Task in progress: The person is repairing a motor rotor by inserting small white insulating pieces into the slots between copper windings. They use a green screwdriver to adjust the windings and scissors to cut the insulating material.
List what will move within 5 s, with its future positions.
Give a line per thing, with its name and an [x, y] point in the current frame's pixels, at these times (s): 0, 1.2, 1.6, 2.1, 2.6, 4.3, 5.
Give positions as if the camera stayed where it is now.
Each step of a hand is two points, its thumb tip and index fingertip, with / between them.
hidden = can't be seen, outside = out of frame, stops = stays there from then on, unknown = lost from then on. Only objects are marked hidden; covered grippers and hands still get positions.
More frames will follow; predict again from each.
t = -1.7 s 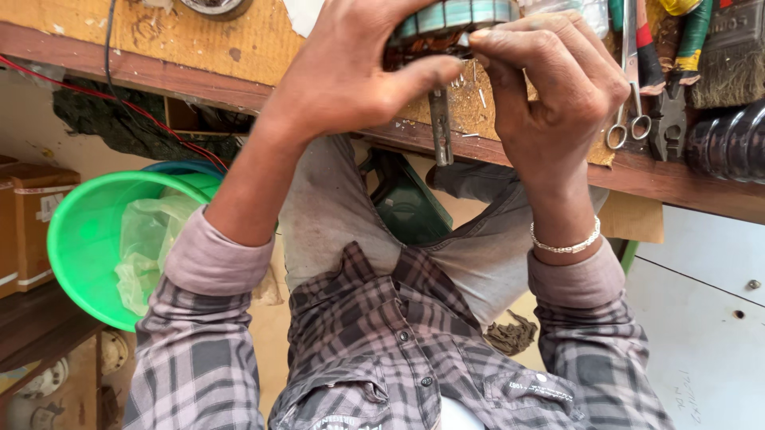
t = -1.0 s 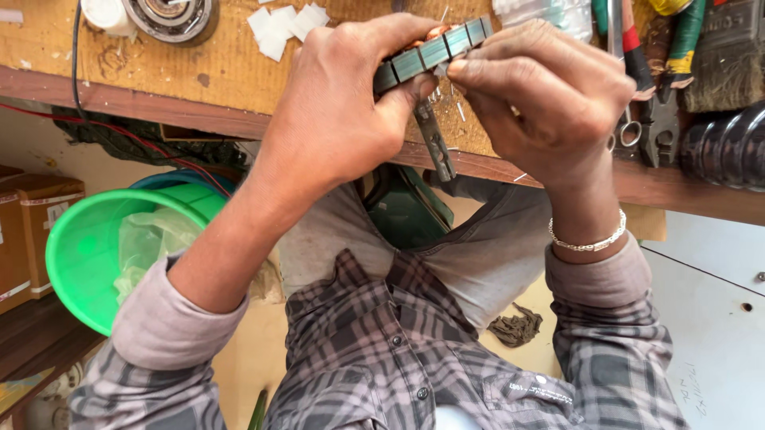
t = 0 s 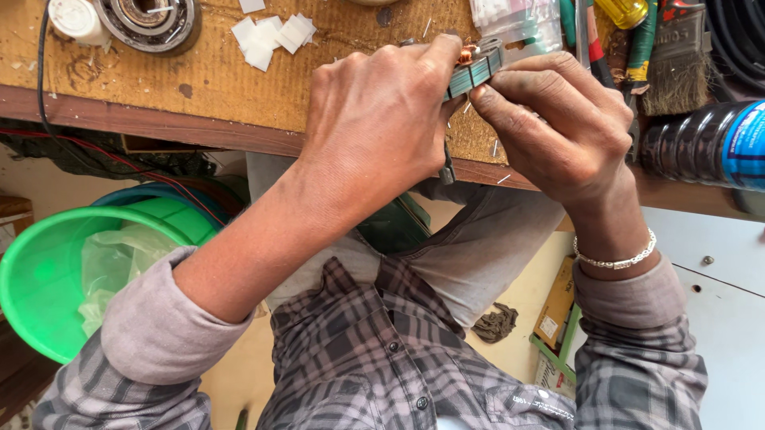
motor rotor with copper windings and shaft: [466, 69] [453, 50] [457, 49] [460, 51] [461, 56] [456, 105] [442, 104]
left hand: [434, 99]/[438, 59] [443, 81]/[445, 40] [436, 83]/[438, 45] [432, 89]/[440, 47] [433, 89]/[448, 39] unknown
right hand: [492, 95]/[483, 87] [485, 108]/[467, 64] [472, 113]/[463, 70] [479, 116]/[473, 69] [476, 127]/[477, 75] [454, 116]/[494, 68] [479, 126]/[478, 91]

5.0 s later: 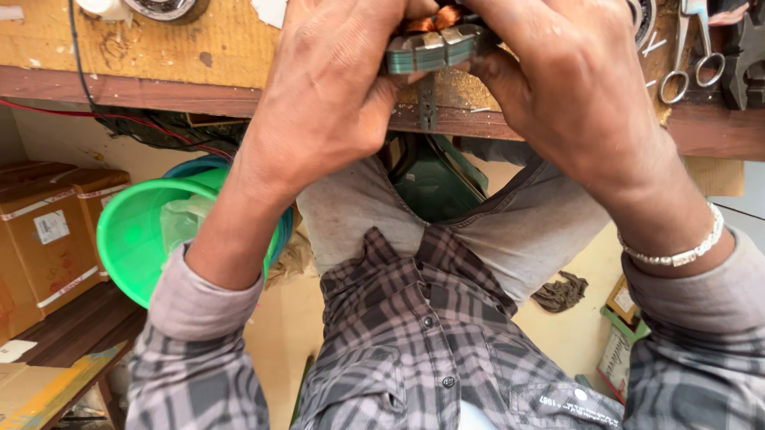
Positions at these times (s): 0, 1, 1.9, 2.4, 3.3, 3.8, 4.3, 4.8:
motor rotor with copper windings and shaft: [436, 36] [448, 18] outside outside outside outside [452, 1] [456, 6]
left hand: [388, 69]/[408, 12] [456, 49]/outside [456, 39]/outside [444, 40]/outside [444, 35]/outside [445, 36]/outside [456, 58]/outside [426, 42]/outside
right hand: [489, 61]/[477, 12] [449, 49]/outside [455, 36]/outside [461, 17]/outside [450, 7]/outside [470, 2]/outside [500, 19]/outside [500, 25]/outside

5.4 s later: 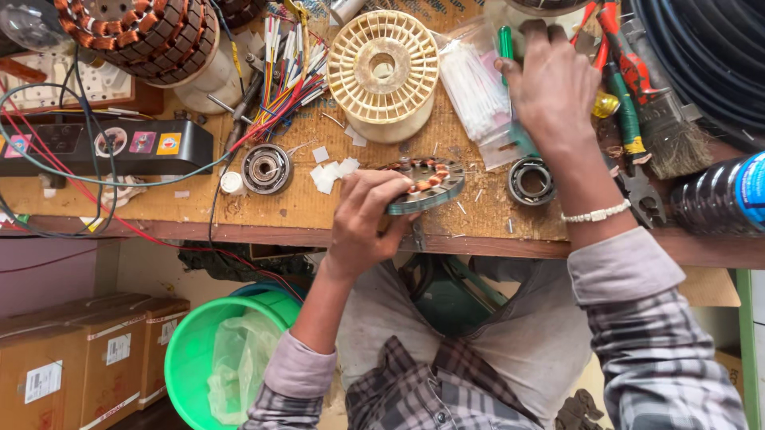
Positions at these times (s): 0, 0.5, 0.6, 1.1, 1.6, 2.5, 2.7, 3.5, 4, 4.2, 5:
motor rotor with copper windings and shaft: [418, 185] [408, 165] [412, 164] [415, 157] [411, 158] [411, 162] [420, 163] [429, 171] [429, 181] [428, 178] [446, 188]
green-handled screwdriver: [506, 48] [532, 106] [537, 118] [541, 168] [518, 178] [503, 161] [532, 187] [500, 229] [527, 221] [535, 220] [511, 235]
left hand: [415, 207]/[405, 179] [417, 195]/[401, 165] [419, 191]/[403, 166] [416, 189]/[410, 169] [416, 196]/[411, 169] [424, 195]/[408, 171] [429, 194]/[413, 170] [430, 188]/[422, 168] [420, 194]/[420, 169] [407, 185]/[421, 163] [426, 188]/[448, 168]

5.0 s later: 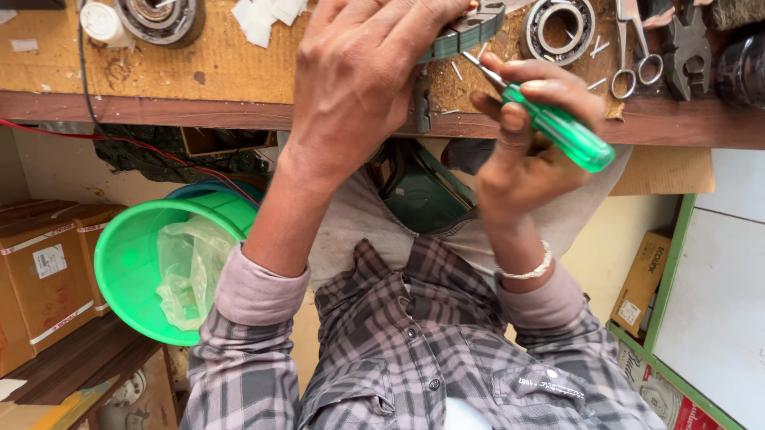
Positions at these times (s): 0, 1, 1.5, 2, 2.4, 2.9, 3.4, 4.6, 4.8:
motor rotor with copper windings and shaft: [454, 29] [432, 42] [431, 24] [431, 33] [425, 28] [421, 109] stops
green-handled screwdriver: [540, 116] [601, 127] hidden hidden hidden hidden hidden hidden hidden
steel scissors: [629, 18] [629, 18] [629, 18] [629, 18] [629, 18] [628, 10] [641, 126] [611, 170] [482, 229]
small white insulating piece: hidden hidden hidden hidden hidden hidden [275, 100] [292, 102] [369, 150]
left hand: [414, 44]/[451, 4] [405, 70]/[436, 14] [397, 78]/outside [396, 79]/[411, 14] [398, 59]/outside [297, 49]/outside [272, 114]/[269, 96] [281, 102]/[281, 96] [358, 145]/[360, 135]
right hand: [515, 106]/[542, 78] [565, 78]/[577, 58] [558, 7]/[562, 5] unknown

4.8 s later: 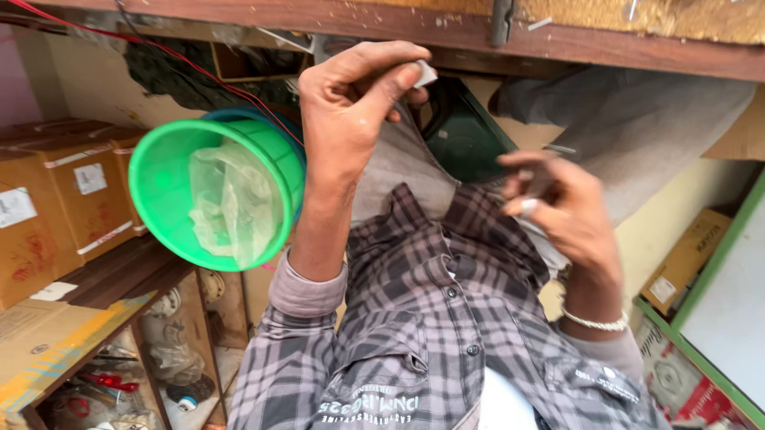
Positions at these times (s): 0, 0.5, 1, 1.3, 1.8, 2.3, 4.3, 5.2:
steel scissors: [534, 191] [465, 140] [459, 135] [459, 134] [478, 134] [461, 137] hidden outside
small white insulating piece: [424, 74] [440, 99] [436, 100] [434, 102] [396, 73] [433, 95] [433, 100] [472, 118]
left hand: [412, 66]/[415, 55] [435, 81]/[436, 80] [430, 88]/[432, 86] [428, 88]/[430, 88] [388, 82]/[386, 75] [420, 93]/[421, 79] [424, 102]/[415, 96] [457, 119]/[460, 116]
right hand: [515, 201]/[511, 167] [464, 230]/[445, 185] [462, 233]/[444, 185] [462, 234]/[445, 185] [452, 228]/[449, 181] [454, 233]/[440, 177] unknown

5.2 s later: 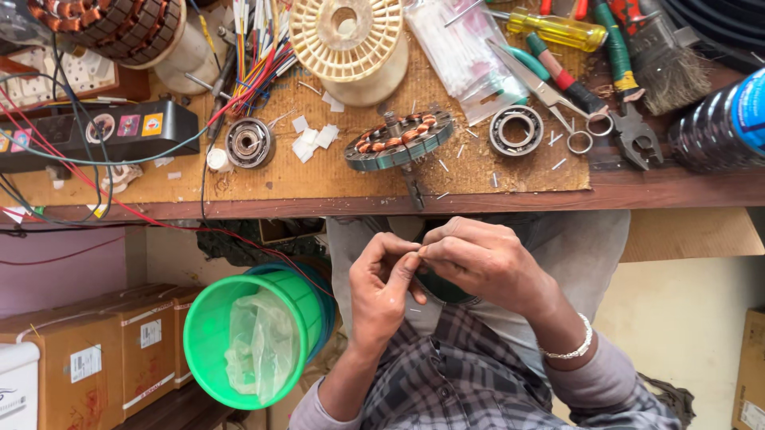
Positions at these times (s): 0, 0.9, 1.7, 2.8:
small white insulating piece: [420, 253] [446, 272] [449, 316] [448, 272]
left hand: [415, 254]/[417, 252] [441, 286]/[441, 278] [440, 319]/[440, 311] [436, 289]/[430, 267]
right hand: [430, 264]/[433, 253] [449, 267]/[451, 252] [454, 323]/[465, 318] [450, 271]/[454, 266]

